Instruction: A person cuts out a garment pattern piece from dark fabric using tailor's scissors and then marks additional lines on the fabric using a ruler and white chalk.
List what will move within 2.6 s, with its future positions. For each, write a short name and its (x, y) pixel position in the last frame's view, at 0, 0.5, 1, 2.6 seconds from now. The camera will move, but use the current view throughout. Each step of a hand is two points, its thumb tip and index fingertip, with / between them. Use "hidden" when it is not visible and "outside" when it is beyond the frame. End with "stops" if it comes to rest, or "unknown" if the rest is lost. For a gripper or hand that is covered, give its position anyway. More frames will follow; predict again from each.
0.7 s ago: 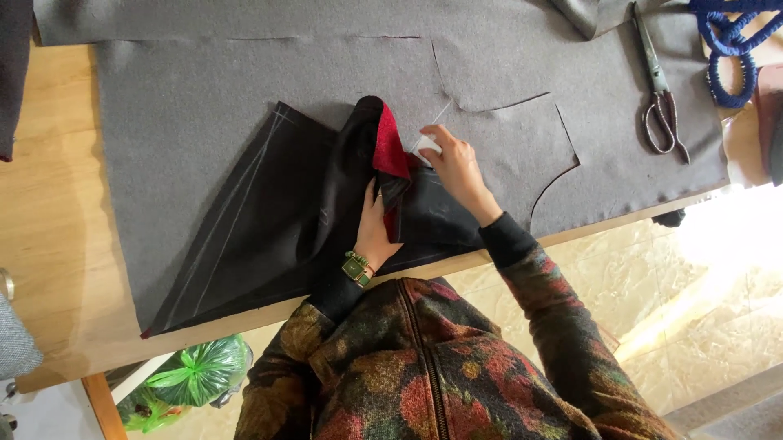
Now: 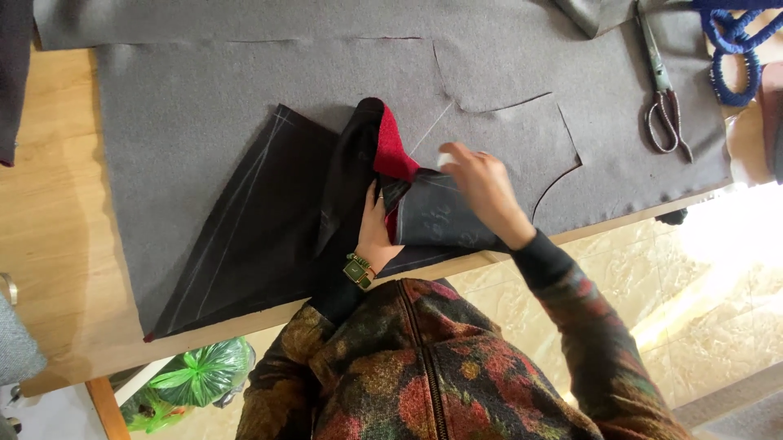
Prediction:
white tailor's chalk: (445, 160) (516, 279) (556, 277) (533, 219)
black fabric pattern piece with red underside: (323, 222) (322, 222) (356, 204) outside
clear plastic ruler: hidden hidden (500, 228) (504, 155)
left hand: (411, 225)/(393, 182) (425, 217)/(421, 188) (382, 203)/(326, 158) unknown
right hand: (448, 167)/(446, 153) (513, 278)/(518, 270) (556, 277)/(546, 276) (536, 218)/(527, 216)

